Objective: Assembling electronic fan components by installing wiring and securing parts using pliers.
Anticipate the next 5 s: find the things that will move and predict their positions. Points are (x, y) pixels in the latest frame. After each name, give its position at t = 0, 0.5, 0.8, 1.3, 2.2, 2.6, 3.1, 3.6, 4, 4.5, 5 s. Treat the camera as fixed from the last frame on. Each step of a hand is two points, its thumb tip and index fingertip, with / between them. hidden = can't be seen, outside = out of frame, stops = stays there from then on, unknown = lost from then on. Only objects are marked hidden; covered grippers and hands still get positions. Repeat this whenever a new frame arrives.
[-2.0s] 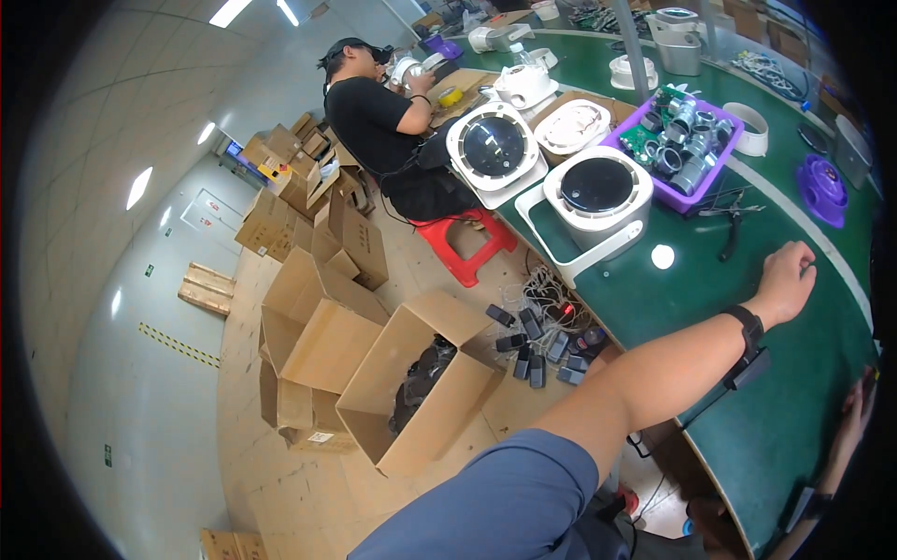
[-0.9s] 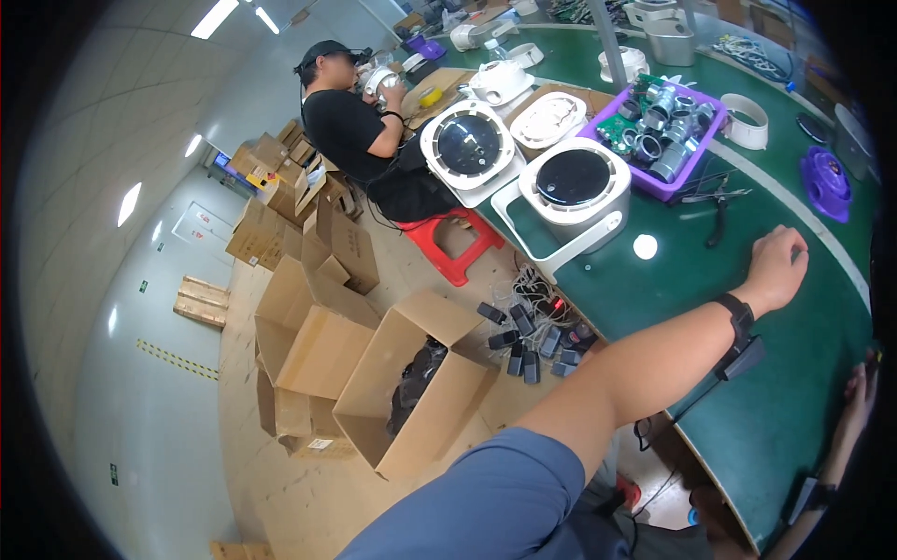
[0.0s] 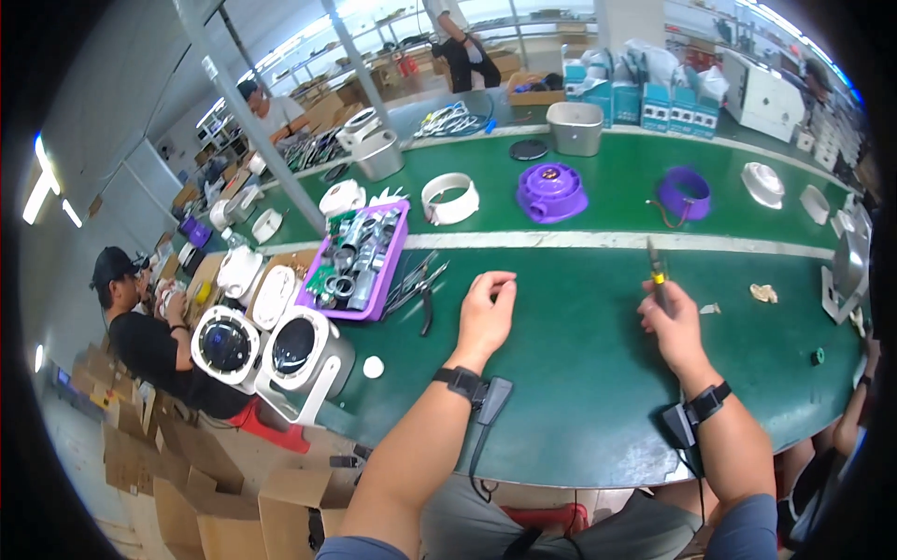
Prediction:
black and yellow pliers: (657, 277) (649, 278) (638, 275) (636, 280) (651, 283) (645, 277) (659, 272) (653, 272) (686, 264) (664, 388) (622, 442)
purple fan housing: (551, 192) (551, 192) (551, 192) (551, 192) (551, 192) (551, 192) (581, 199) (580, 202) (582, 349) (572, 419) (565, 421)
small motor stator with wires: (551, 174) (551, 174) (551, 174) (551, 174) (551, 174) (551, 174) (597, 177) (588, 180) (586, 333) (572, 417) (566, 419)
left hand: (510, 284)/(510, 279) (503, 286)/(503, 281) (494, 283)/(497, 278) (494, 285)/(498, 283) (497, 291)/(499, 286) (494, 289)/(495, 280) (612, 212)/(584, 159) (614, 210)/(588, 160) (592, 395)/(610, 290) (576, 458)/(556, 353) (574, 466)/(558, 371)
right hand: (646, 300)/(644, 288) (638, 305)/(636, 288) (627, 302)/(629, 286) (630, 305)/(633, 292) (640, 305)/(643, 290) (637, 298)/(641, 284) (652, 289)/(660, 275) (648, 289)/(656, 271) (673, 277)/(675, 269) (656, 421)/(669, 387) (602, 465)/(616, 438)

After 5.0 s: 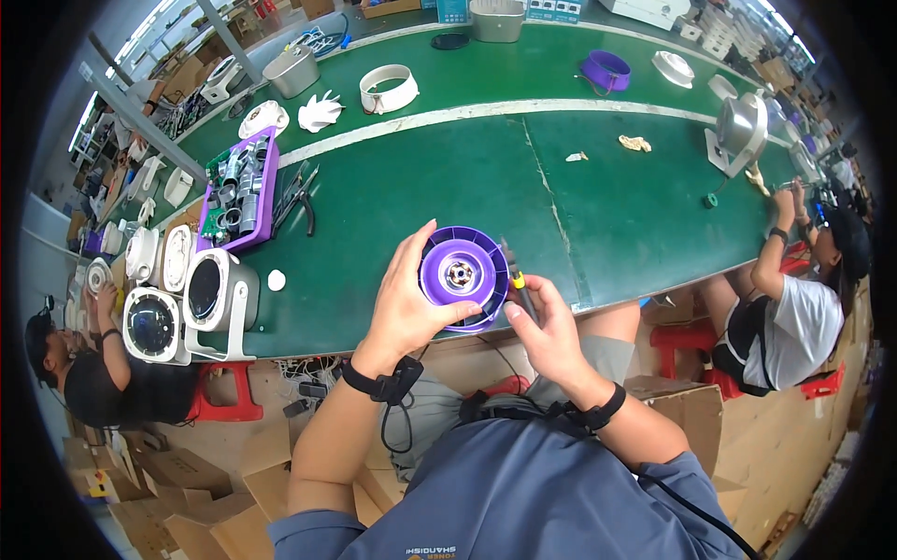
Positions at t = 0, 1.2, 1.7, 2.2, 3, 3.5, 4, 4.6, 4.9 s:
black and yellow pliers: (519, 281) (563, 277) (564, 287) (627, 317) (635, 232) (608, 212) (663, 188) (583, 96) (536, 187)
purple fan housing: (461, 277) (552, 255) (564, 249) (533, 207) (543, 202) (667, 91) stops
small motor stator with wires: (460, 273) (520, 270) (526, 271) (588, 294) (683, 175) stops
left hand: (479, 311)/(435, 226) (496, 294)/(529, 235) (503, 294)/(537, 235) (444, 239)/(460, 202) (450, 187)/(432, 163) (489, 163)/(478, 149) (347, 283)/(334, 258) (376, 293)/(359, 261) (372, 285)/(363, 259)
right hand: (506, 306)/(512, 280) (584, 307)/(584, 271) (582, 319)/(576, 286) (632, 341)/(632, 321) (633, 262)/(646, 227) (614, 238)/(622, 215) (663, 209)/(672, 206) (587, 111)/(590, 109) (534, 211)/(534, 190)

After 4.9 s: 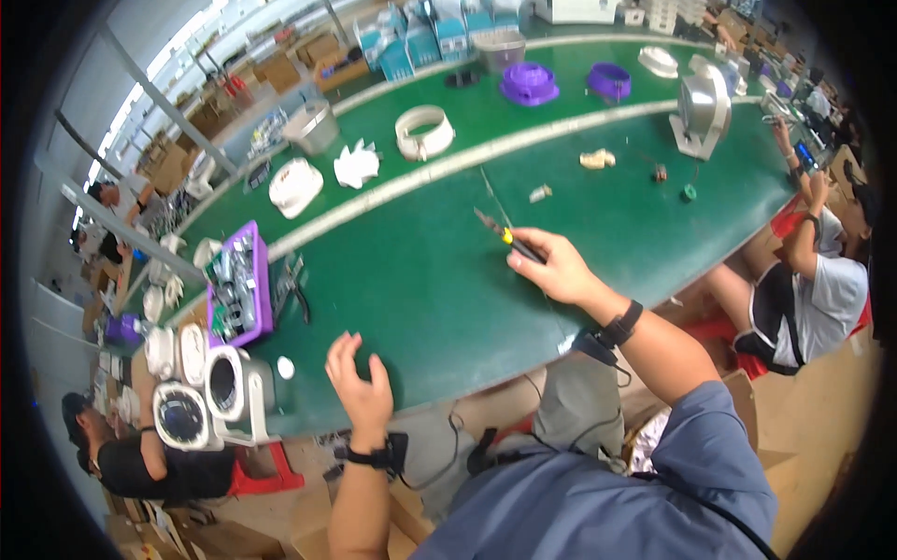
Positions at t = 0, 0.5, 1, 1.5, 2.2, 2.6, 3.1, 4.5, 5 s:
black and yellow pliers: (507, 237) (502, 239) (496, 245) (514, 262) (520, 248) (524, 239) (519, 244) (539, 243) (502, 240)
left hand: (371, 362)/(357, 340) outside outside outside outside/(520, 557) outside outside outside (533, 541)/(521, 539)

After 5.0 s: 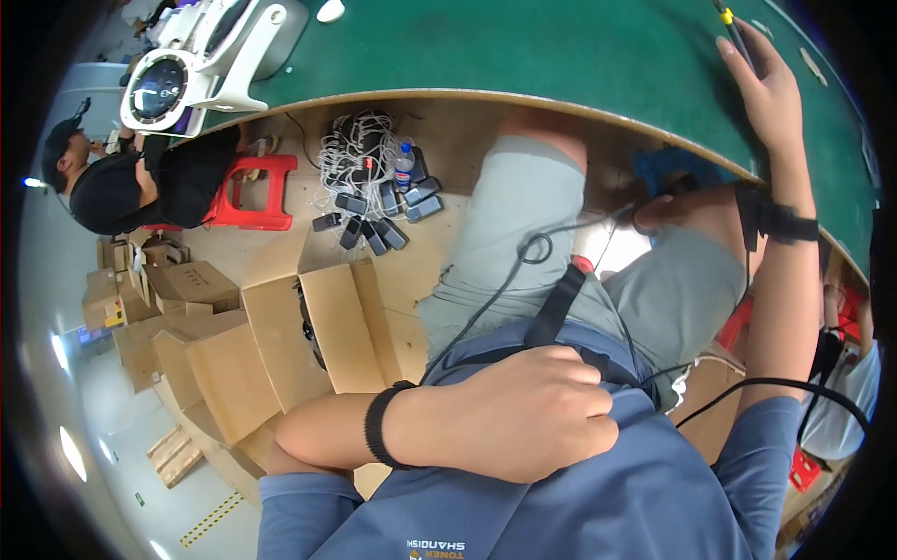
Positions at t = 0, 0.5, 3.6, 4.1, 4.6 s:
black and yellow pliers: (729, 20) (721, 26) hidden (804, 72) hidden
left hand: (570, 448)/(559, 436) (686, 408)/(683, 400) unknown
right hand: (722, 41)/(730, 23) (717, 48)/(726, 30) (809, 69)/(811, 69) (804, 89)/(797, 75) unknown

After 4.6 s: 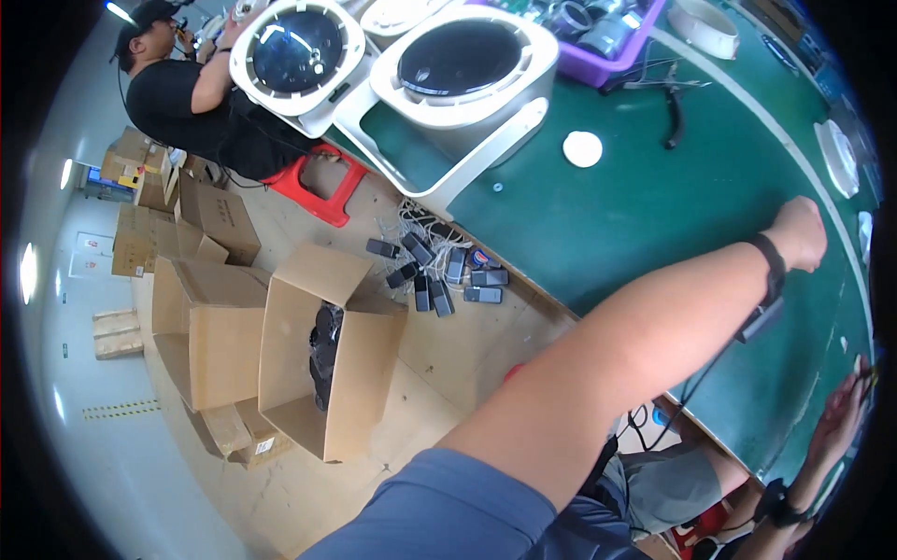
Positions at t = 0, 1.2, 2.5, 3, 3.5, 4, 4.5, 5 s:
black and yellow pliers: hidden (845, 291) (852, 298) (850, 282) (845, 274) (853, 273) (844, 282) (847, 277)
white fan blade: (865, 235) (865, 235) (872, 267) hidden hidden hidden hidden hidden
white fan housing: (837, 157) (837, 157) (837, 157) (837, 157) (837, 157) (836, 163) (831, 174) (819, 187)
left hand: (814, 246)/(817, 248) (785, 226)/(790, 226) (863, 248)/(856, 236) unknown
right hand: (856, 386)/(862, 362) (836, 302)/(835, 285) (853, 298)/(845, 285) (854, 279)/(846, 267) (844, 273)/(835, 261) (853, 274)/(843, 264) (848, 279)/(838, 265) (851, 269)/(840, 257)

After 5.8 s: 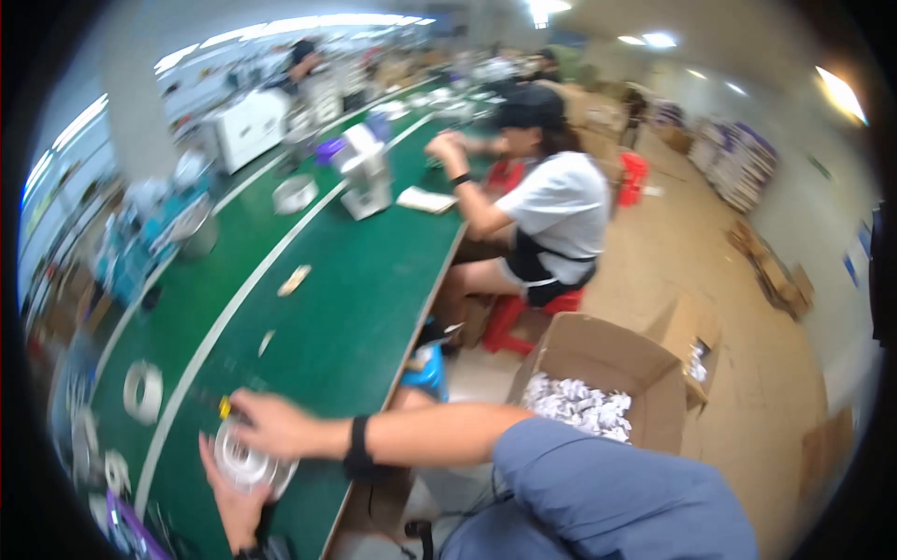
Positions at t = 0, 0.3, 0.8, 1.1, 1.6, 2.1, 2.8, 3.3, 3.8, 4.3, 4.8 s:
black and yellow pliers: (226, 406) (267, 366) (286, 404) (282, 415) (281, 416) (264, 412) (265, 406) (277, 407) (301, 416) (308, 431) (310, 427)
white fan housing: (254, 456) (288, 433) (300, 441) (301, 442) (302, 442) (272, 438) (232, 423) (231, 424) (240, 419) stops
left hand: (270, 474)/(210, 428) (305, 470)/(231, 415) (329, 477)/(261, 413) (330, 477)/(271, 416) (330, 476)/(273, 419) (292, 453)/(226, 418) (235, 434)/(219, 419) (239, 435)/(220, 424) (256, 437)/(222, 423) stops
right hand: (240, 419)/(245, 400) (288, 397)/(278, 362) (315, 396)/(283, 381) (310, 413)/(288, 391) (299, 417)/(299, 386) (289, 411)/(279, 387) (299, 415)/(270, 382) (301, 426)/(304, 403) (323, 440)/(311, 411) (324, 442)/(322, 431) (326, 449)/(329, 444)

